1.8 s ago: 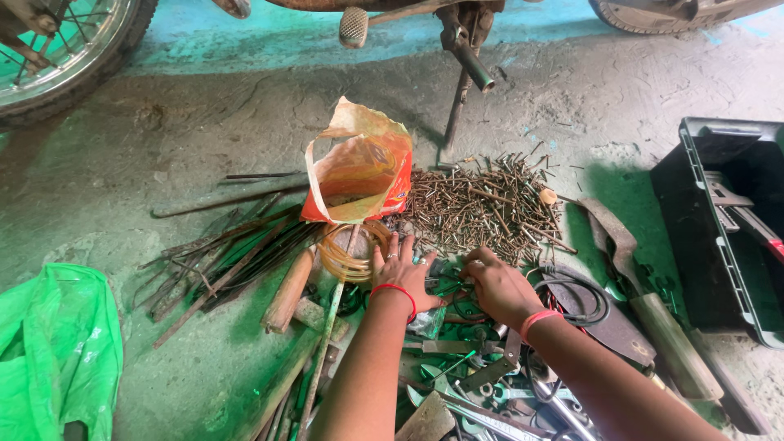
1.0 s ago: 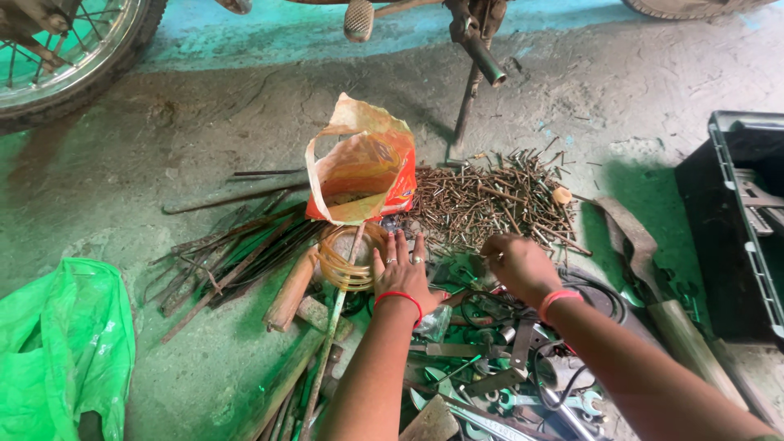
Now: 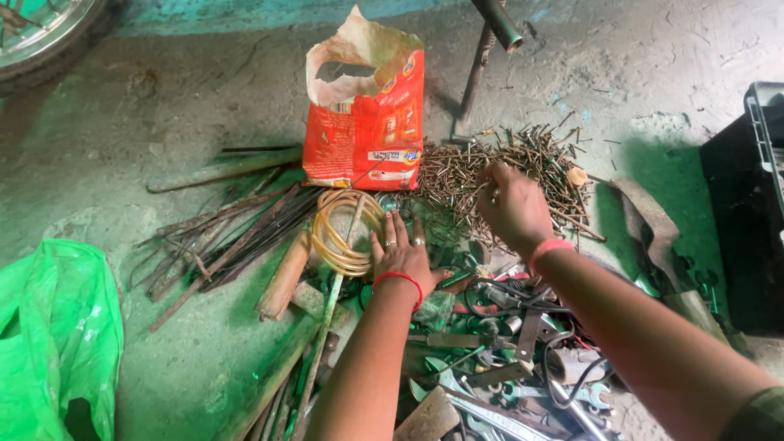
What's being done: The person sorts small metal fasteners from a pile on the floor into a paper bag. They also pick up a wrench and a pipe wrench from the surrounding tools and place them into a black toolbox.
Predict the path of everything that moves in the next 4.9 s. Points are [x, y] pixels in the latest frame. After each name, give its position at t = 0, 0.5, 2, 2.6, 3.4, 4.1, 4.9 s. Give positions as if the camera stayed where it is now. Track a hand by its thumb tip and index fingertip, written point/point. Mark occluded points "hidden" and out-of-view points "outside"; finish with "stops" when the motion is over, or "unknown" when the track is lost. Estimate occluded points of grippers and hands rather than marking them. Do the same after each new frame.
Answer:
orange printed bag: [364, 116] [364, 116] [356, 194] [370, 159] stops
left hand: [450, 275]/[414, 216] [437, 166]/[416, 91] [398, 238]/[402, 239] [431, 205]/[441, 163] [472, 283]/[447, 247] [473, 282]/[449, 242] [472, 311]/[448, 250]
right hand: [486, 194]/[484, 183] [460, 156]/[458, 147] [383, 163]/[387, 156] [493, 134]/[485, 126] [492, 239]/[467, 216] [501, 224]/[491, 212] [493, 233]/[487, 224]

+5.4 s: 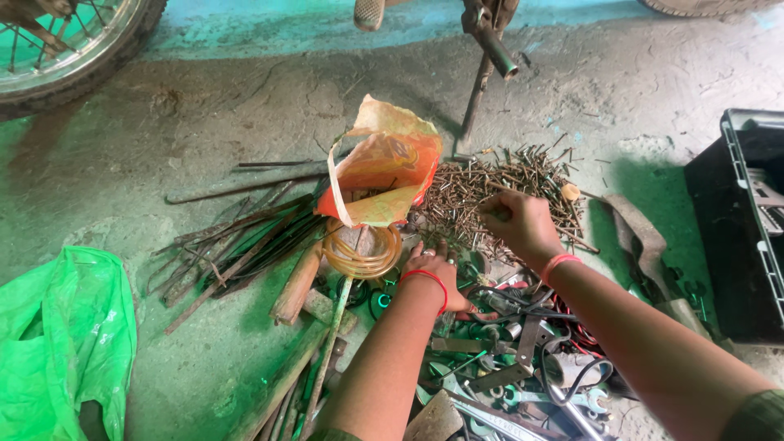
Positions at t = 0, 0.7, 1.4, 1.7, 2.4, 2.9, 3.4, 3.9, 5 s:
small rusty nail: hidden hidden hidden hidden hidden [506, 233] [492, 199] [408, 124] hidden
left hand: [469, 312]/[449, 248] [470, 310]/[451, 246] [479, 300]/[457, 266] [487, 269]/[478, 240] [478, 236]/[481, 225] [477, 243]/[477, 233] [488, 208]/[486, 205] [398, 128]/[395, 125] [516, 192]/[524, 178]
right hand: [484, 217]/[485, 207] [398, 162]/[391, 147] [521, 188]/[515, 181] [514, 236]/[512, 227] [511, 242]/[508, 234] [512, 237]/[508, 228] [502, 202]/[496, 196] [428, 126]/[419, 118] [533, 169]/[528, 160]

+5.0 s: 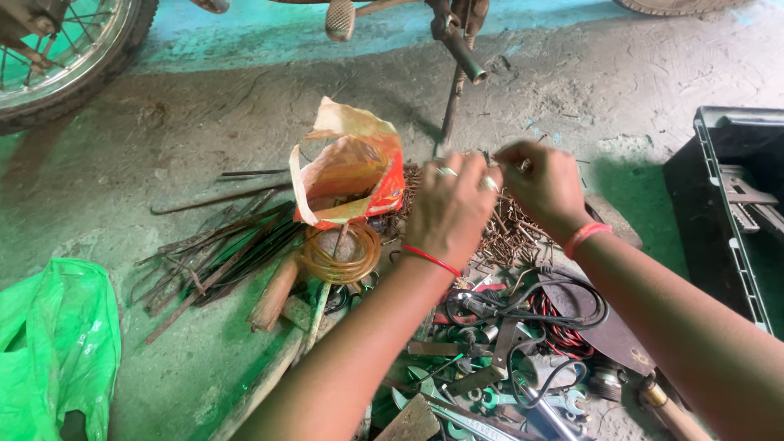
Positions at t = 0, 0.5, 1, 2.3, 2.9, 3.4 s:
left hand: [483, 188]/[492, 174] [474, 274]/[470, 250] [476, 280]/[457, 255] [454, 309]/[423, 252] [446, 299]/[424, 239] [456, 268]/[441, 234]
right hand: [505, 166]/[501, 156] [513, 260]/[516, 255] [511, 270]/[517, 249] [481, 278]/[473, 276] [461, 257]/[443, 253] [500, 222]/[489, 212]

